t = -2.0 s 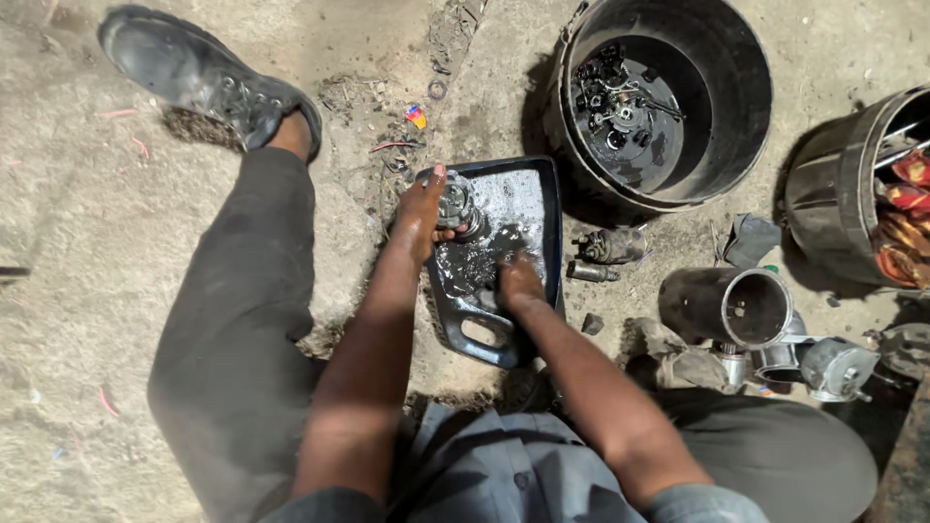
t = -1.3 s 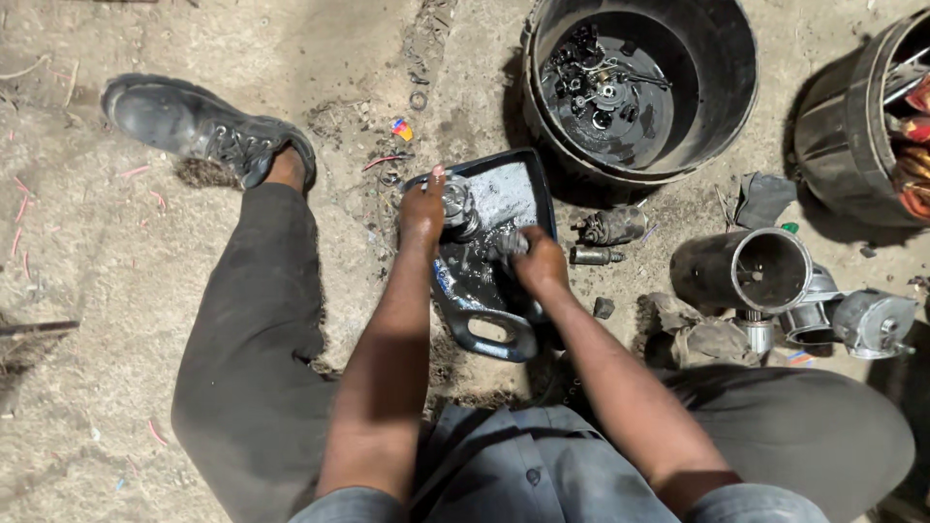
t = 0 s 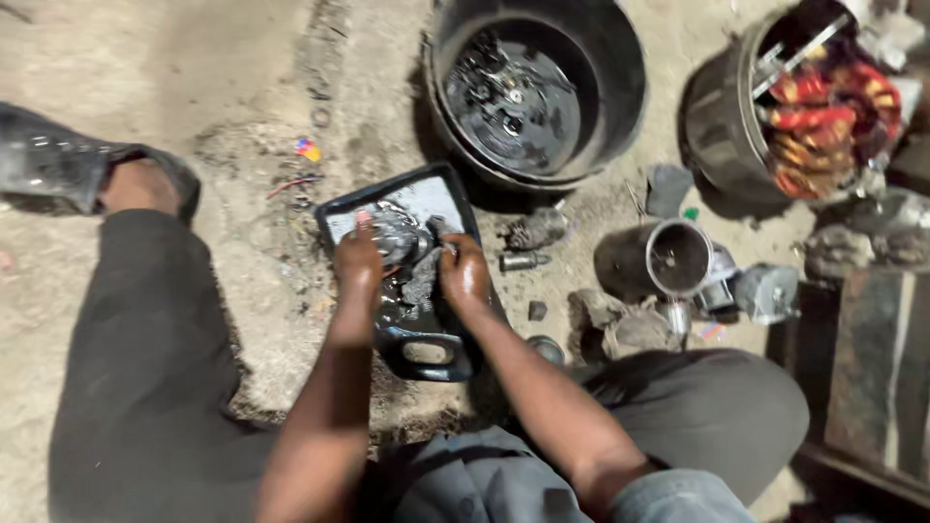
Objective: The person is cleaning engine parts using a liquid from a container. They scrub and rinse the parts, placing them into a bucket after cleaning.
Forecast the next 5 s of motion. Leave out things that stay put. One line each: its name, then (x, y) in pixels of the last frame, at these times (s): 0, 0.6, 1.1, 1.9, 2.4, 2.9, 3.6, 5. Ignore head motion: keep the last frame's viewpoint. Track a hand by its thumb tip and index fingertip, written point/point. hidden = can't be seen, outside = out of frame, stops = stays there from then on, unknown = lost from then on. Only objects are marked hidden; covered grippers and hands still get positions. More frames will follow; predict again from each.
metal starter drive gear assembly: (397, 237) (413, 242) (407, 235) (414, 243) (429, 257) (436, 239) (422, 244) (447, 214)
wet gray scrubbing rag: (426, 270) (446, 250) hidden hidden (428, 273) (435, 261) (419, 258) (419, 258)
left hand: (361, 217)/(379, 236) (380, 210)/(363, 226) (398, 207)/(392, 226) (395, 204)/(397, 210) (445, 237)/(393, 223) (413, 210)/(401, 212) (367, 250)/(388, 241) (425, 241)/(393, 204)
right hand: (447, 248)/(449, 236) (455, 239)/(454, 232) (413, 245)/(419, 207) (460, 254)/(472, 250) (443, 293)/(443, 280) (454, 263)/(458, 239) (464, 233)/(463, 227) (480, 154)/(494, 174)

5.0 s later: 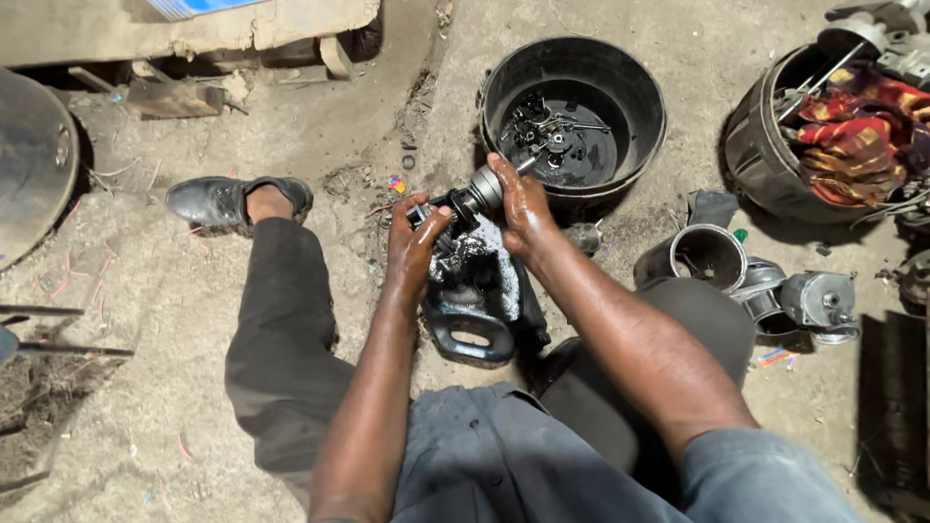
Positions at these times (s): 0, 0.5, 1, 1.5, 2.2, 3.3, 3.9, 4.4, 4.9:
metal starter drive gear assembly: (468, 200) (474, 196) (482, 202) (486, 199) (489, 200) (496, 201) (474, 170) (459, 184) (479, 185)
left hand: (445, 208)/(427, 192) (460, 204)/(436, 184) (427, 204)/(436, 200) (433, 200)/(453, 210) (436, 204)/(455, 205) (477, 189)/(460, 188) (439, 135)/(441, 149) (438, 151)/(448, 160) (450, 154)/(461, 155)
right hand: (493, 156)/(508, 175) (504, 149)/(499, 164) (509, 151)/(515, 165) (522, 149)/(521, 161) (520, 157)/(526, 169) (542, 152)/(525, 157) (547, 122)/(504, 129) (531, 138)/(494, 148) (527, 138)/(506, 150)

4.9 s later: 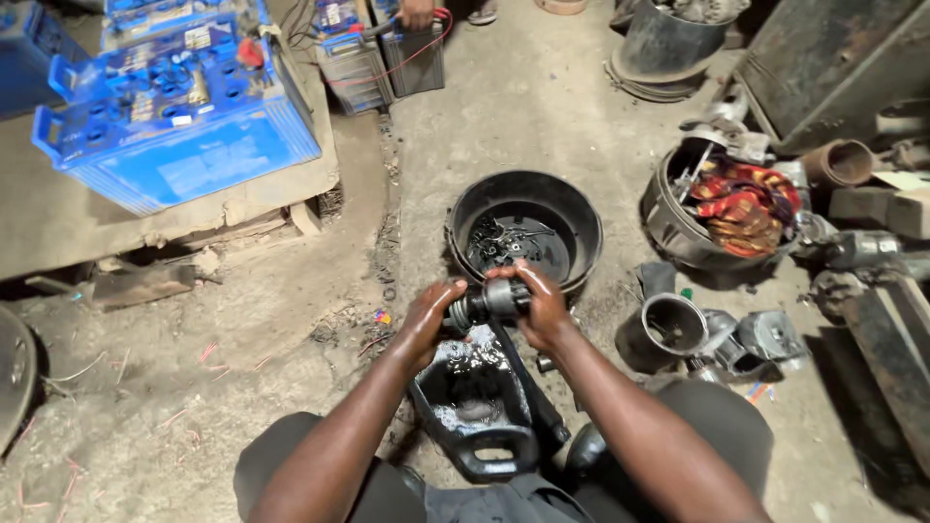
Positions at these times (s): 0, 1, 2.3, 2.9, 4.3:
metal starter drive gear assembly: (485, 304) (475, 294) (451, 278) (456, 292) (460, 295)
left hand: (457, 284)/(458, 281) (457, 298)/(445, 285) (428, 277)/(411, 269) (424, 295)/(417, 277) (428, 288)/(424, 282)
right hand: (518, 258)/(502, 270) (515, 270)/(498, 266) (488, 257)/(470, 248) (496, 283)/(479, 265) (484, 272)/(472, 265)

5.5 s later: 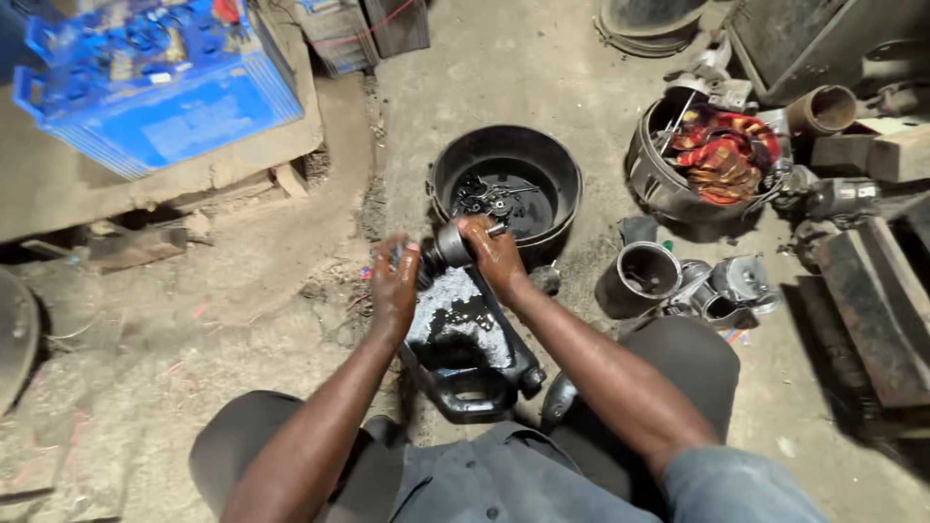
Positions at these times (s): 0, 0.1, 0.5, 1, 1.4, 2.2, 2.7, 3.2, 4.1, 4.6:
metal starter drive gear assembly: (440, 250) (437, 247) (438, 243) (444, 238) (443, 250) (450, 281) (447, 290) (449, 291) (444, 258) (444, 269)
left hand: (412, 251)/(397, 242) (406, 259)/(394, 237) (409, 239)/(398, 231) (408, 244)/(402, 234) (413, 246)/(408, 243) (422, 254)/(412, 254) (420, 262)/(415, 271) (427, 260)/(418, 267) (424, 236)/(420, 231) (420, 253)/(405, 249)
right hand: (466, 230)/(461, 235) (468, 243)/(459, 232) (477, 222)/(464, 227) (472, 224)/(463, 228) (470, 230)/(460, 234) (467, 240)/(461, 255) (463, 253)/(456, 270) (462, 245)/(450, 269) (471, 232)/(464, 245) (464, 239)/(456, 249)

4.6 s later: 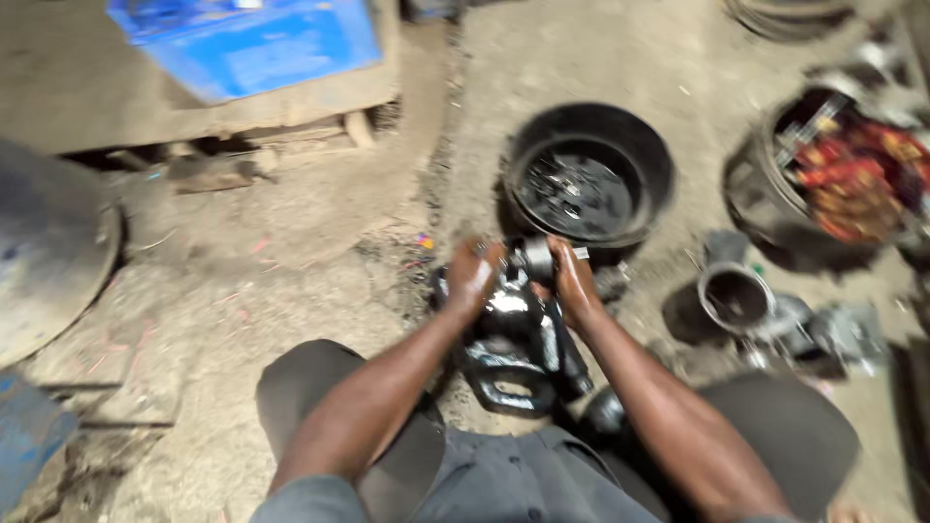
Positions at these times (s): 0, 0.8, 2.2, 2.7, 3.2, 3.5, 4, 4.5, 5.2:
metal starter drive gear assembly: (520, 261) (525, 240) (599, 161) stops
wet gray scrubbing rag: (511, 335) (511, 335) (511, 335) (511, 335) (514, 339) (504, 326) (499, 319) (524, 294) (538, 287)
small steel cylindrical plunger: (603, 311) (603, 311) (603, 311) (603, 311) (593, 306) (588, 304) (578, 299) (557, 298) (551, 289)
left hand: (503, 242)/(486, 234) (521, 223)/(502, 211) (434, 285)/(421, 275) (480, 302)/(473, 297) (516, 332)/(515, 317) (513, 346)/(515, 326) (504, 336)/(512, 311) (526, 283)/(523, 274) (553, 298)/(548, 285)
right hand: (557, 239)/(543, 246) (563, 202)/(542, 212) (605, 171)/(597, 173) (623, 310)/(615, 306) (586, 326)/(581, 318) (588, 322)/(586, 313) (567, 304)/(576, 293) (580, 266)/(551, 284) (548, 270)/(535, 268)

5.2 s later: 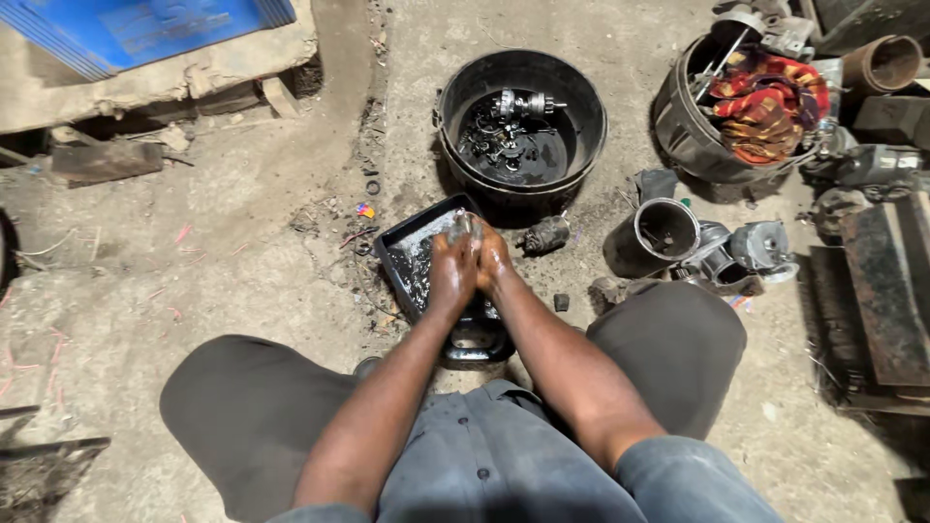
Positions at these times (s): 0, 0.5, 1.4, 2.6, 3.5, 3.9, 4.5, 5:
wet gray scrubbing rag: (459, 232) (458, 242) (477, 262) (466, 253) (447, 238) (453, 241) (435, 231) (485, 220)
small steel cylindrical plunger: (474, 232) (474, 238) (431, 266) (446, 226) (438, 230) (441, 222) (431, 222) (450, 227)
left hand: (476, 241)/(471, 230) (459, 246)/(456, 245) (428, 242)/(419, 253) (450, 219)/(448, 225) (433, 213)/(436, 230) (445, 227)/(439, 223) (427, 206)/(432, 228) (440, 232)/(446, 217)
right hand: (471, 215)/(458, 215) (484, 221)/(457, 218) (458, 288)/(465, 254) (456, 216)/(454, 236) (439, 228)/(451, 223) (450, 214)/(452, 228) (434, 229)/(436, 214) (492, 202)/(482, 213)

